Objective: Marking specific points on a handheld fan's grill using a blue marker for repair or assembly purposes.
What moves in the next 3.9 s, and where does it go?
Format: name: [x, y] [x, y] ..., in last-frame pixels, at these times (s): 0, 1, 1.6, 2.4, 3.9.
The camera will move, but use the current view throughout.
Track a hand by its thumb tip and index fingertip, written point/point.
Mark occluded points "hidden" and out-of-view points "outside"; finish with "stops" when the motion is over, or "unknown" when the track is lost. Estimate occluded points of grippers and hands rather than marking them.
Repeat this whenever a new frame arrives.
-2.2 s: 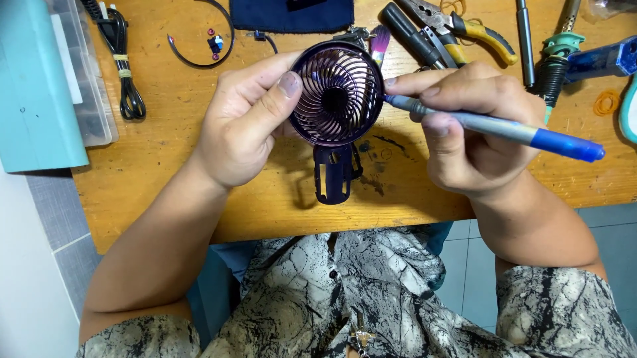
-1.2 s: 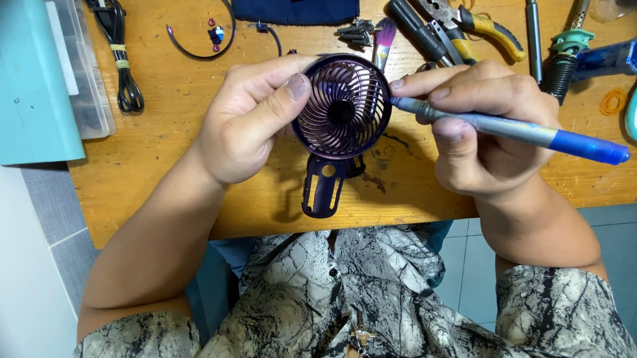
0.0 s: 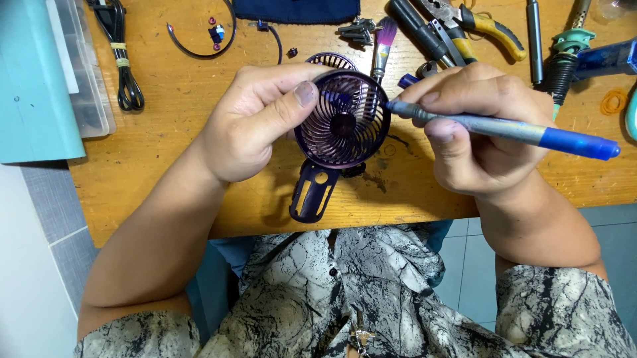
dark purple fan grill housing with handle: [342, 125] [370, 73] [351, 85] [353, 86] [361, 103]
blue and silver marker: [504, 128] [482, 64] [528, 92] [524, 102] [470, 79]
left hand: [316, 89]/[359, 99] [360, 147]/[342, 20] [321, 124]/[328, 22] [317, 124]/[328, 23] [316, 123]/[336, 26]
right hand: [439, 118]/[436, 107] [431, 61]/[461, 32] [465, 80]/[451, 70] [456, 87]/[445, 82] [415, 76]/[431, 55]

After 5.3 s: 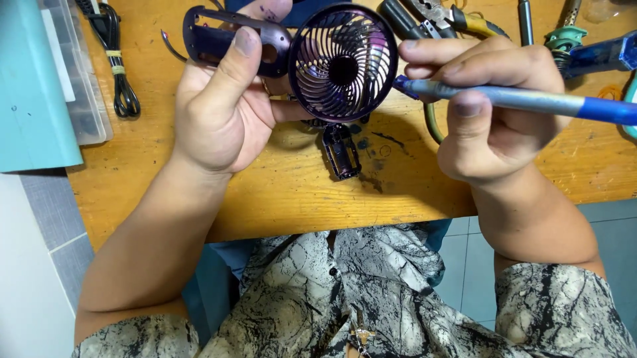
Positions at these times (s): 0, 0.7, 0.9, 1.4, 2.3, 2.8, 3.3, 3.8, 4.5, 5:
dark purple fan grill housing with handle: [341, 71] [337, 84] [339, 92] [340, 105] [341, 113] [342, 118] [345, 120] [344, 120] [347, 124] [349, 125]
blue and silver marker: [520, 99] [506, 116] [512, 113] [523, 113] [515, 120] [509, 118] [496, 123] [505, 124] [495, 126] [487, 131]
left hand: [250, 39]/[282, 10] [253, 42]/[285, 13] [256, 44]/[291, 20] [265, 52]/[297, 27] [270, 53]/[302, 35] [275, 58]/[306, 41] [282, 64]/[312, 45] [277, 63]/[308, 42] [285, 69]/[314, 45] [286, 71]/[317, 47]
right hand: [469, 87]/[456, 73] [438, 104]/[432, 91] [446, 101]/[433, 87] [457, 105]/[441, 96] [440, 113]/[433, 102] [439, 109]/[433, 95] [432, 111]/[426, 90] [439, 116]/[435, 93] [433, 115]/[425, 92] [428, 119]/[421, 93]

